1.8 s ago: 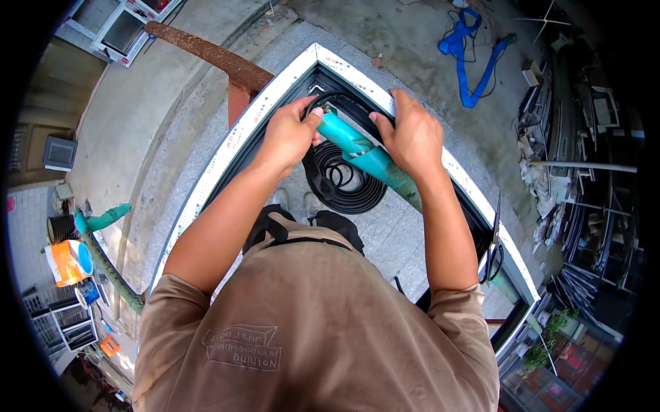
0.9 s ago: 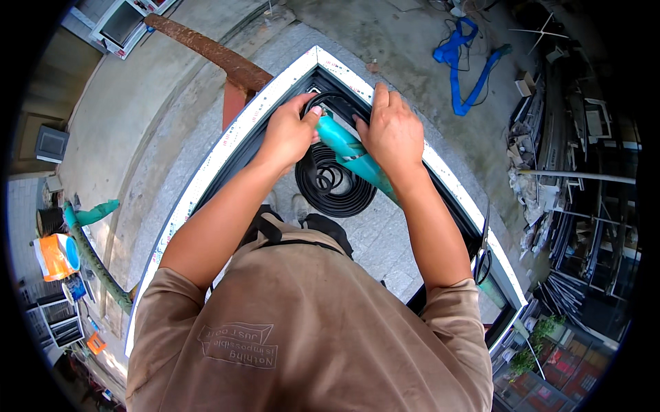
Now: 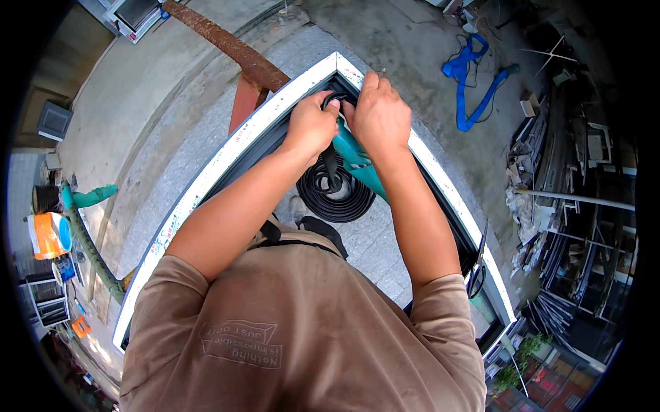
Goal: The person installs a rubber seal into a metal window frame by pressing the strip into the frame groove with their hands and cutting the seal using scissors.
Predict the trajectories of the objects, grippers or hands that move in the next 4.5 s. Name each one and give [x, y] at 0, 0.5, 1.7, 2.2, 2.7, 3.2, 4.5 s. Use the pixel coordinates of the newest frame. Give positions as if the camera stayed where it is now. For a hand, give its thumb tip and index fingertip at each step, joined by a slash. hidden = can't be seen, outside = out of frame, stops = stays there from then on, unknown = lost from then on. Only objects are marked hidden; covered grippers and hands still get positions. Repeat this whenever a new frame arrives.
black rubber seal strip: [334, 99] [335, 97] [314, 102] [315, 100] [312, 102] [315, 102] [318, 103]
left hand: [338, 102]/[335, 97] [341, 102]/[336, 94] [314, 117]/[304, 129] [316, 116]/[307, 124] [309, 118]/[299, 107] [312, 116]/[309, 106] [316, 115]/[313, 107]
right hand: [347, 105]/[369, 86] [346, 102]/[370, 90] [335, 100]/[367, 90] [340, 100]/[367, 90] [340, 102]/[368, 90] [334, 96]/[363, 84] [354, 111]/[373, 79]

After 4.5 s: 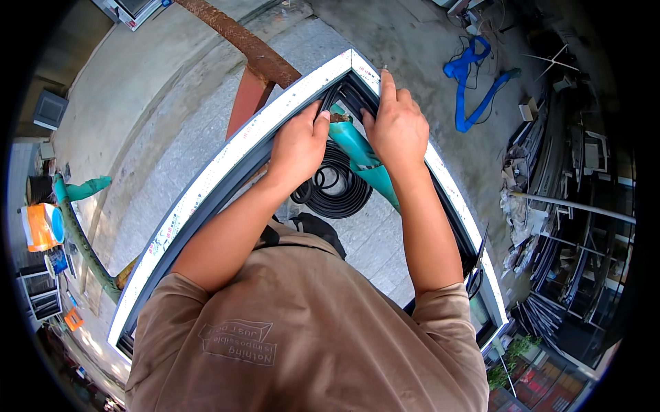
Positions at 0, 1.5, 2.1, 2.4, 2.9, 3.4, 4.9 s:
right hand: [365, 110]/[387, 79] [378, 136]/[405, 100] [350, 85]/[376, 82] [350, 86]/[377, 84] [351, 83]/[379, 83] [351, 96]/[376, 86] [354, 84]/[368, 65]

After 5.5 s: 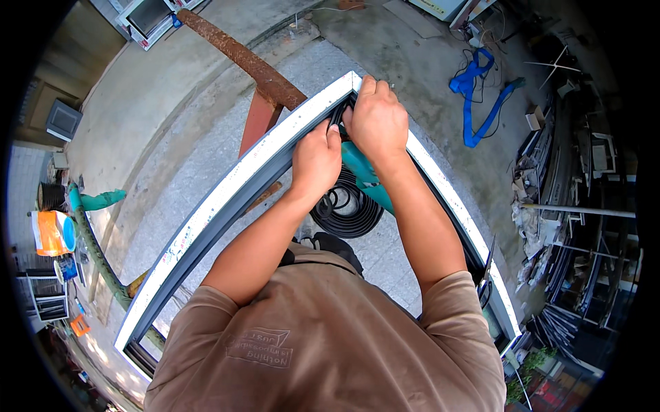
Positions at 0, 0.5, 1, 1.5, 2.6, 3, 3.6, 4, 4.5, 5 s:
black rubber seal strip: [336, 115] [336, 115] [332, 117] [331, 115] [319, 175] [303, 168] [280, 168] [284, 167] [278, 168] [275, 170]
left hand: [334, 127]/[333, 126] [335, 128]/[331, 126] [330, 123]/[329, 126] [325, 122]/[323, 135] [327, 126]/[327, 133] [307, 193]/[296, 189] [277, 163]/[280, 188] [278, 163]/[282, 188] [276, 159]/[280, 185] [274, 158]/[278, 183]
right hand: [353, 108]/[369, 84] [353, 111]/[370, 82] [350, 122]/[368, 78] [349, 122]/[363, 75] [329, 96]/[323, 90] [331, 96]/[325, 91] [335, 116]/[323, 95] [332, 117]/[321, 95] [319, 129]/[311, 102] [313, 141]/[304, 112]

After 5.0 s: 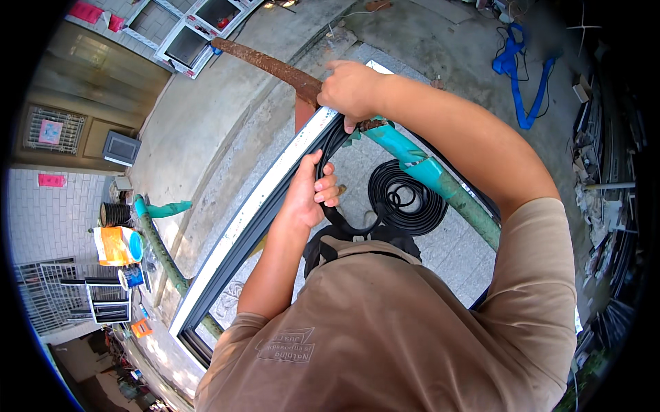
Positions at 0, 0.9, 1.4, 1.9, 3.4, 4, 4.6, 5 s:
black rubber seal strip: [322, 161] [321, 165] [315, 167] [325, 191] [311, 191] stops
left hand: [318, 150]/[325, 172] [315, 148]/[324, 167] [306, 150]/[316, 170] [324, 171]/[324, 173] [334, 126]/[326, 85] [358, 95]/[339, 76] stops
right hand: [354, 131]/[341, 107] [337, 150]/[332, 124] [324, 173]/[322, 177] [320, 201]/[322, 221] [300, 201]/[302, 220] [299, 201]/[301, 218] [295, 202]/[303, 222] [296, 200]/[296, 216]

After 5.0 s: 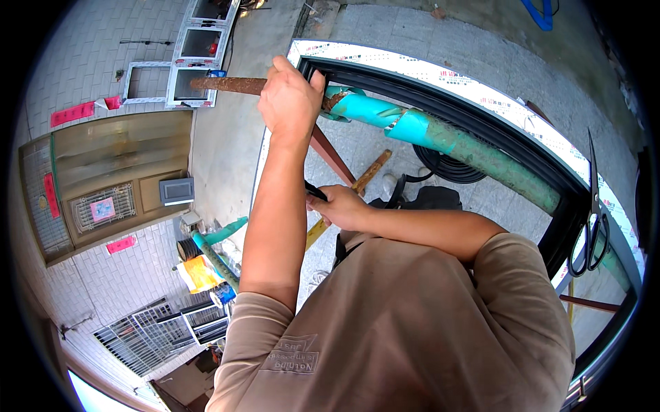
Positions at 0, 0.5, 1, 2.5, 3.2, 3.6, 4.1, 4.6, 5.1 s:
black rubber seal strip: [313, 191] [304, 189] [302, 187] [304, 178] [304, 177] [307, 176] [311, 202] [311, 202] [315, 209]
left hand: [318, 76]/[287, 71] [299, 136]/[266, 95] [296, 149]/[263, 115] [298, 133]/[276, 116] [293, 145]/[274, 120] [293, 144]/[275, 120] [292, 146]/[275, 123] [285, 158]/[270, 130] [284, 159]/[268, 131]
right hand: [304, 199]/[314, 211] [297, 198]/[311, 214] [288, 191]/[307, 200] [290, 179]/[303, 196] [291, 176]/[299, 192] [296, 180]/[307, 180] [321, 231]/[326, 224] [335, 226]/[337, 211] [337, 227]/[338, 212]

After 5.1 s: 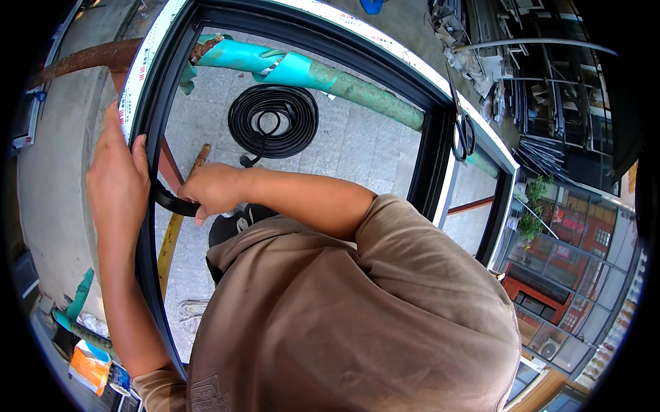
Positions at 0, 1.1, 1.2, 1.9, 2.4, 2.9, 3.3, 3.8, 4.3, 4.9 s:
black rubber seal strip: [173, 203] [160, 227] [160, 228] [171, 224] [197, 241] [183, 276] [172, 304] [145, 300] [149, 293] [158, 289]
left hand: [132, 137]/[114, 100] [142, 135]/[118, 100] [140, 136]/[116, 105] [201, 246]/[188, 236] [220, 245]/[219, 235] [180, 292]/[189, 277] [172, 318]/[165, 304] [164, 336]/[146, 328] [129, 371]/[120, 347] [117, 357]/[112, 335]
right hand: [199, 223]/[193, 206] [180, 236]/[183, 225] [176, 240]/[182, 226] [181, 253]/[192, 237] [183, 253]/[181, 240] [199, 238]/[191, 235] [192, 247]/[177, 245] [154, 67]/[158, 58] [248, 278]/[228, 281] [298, 136]/[295, 132]

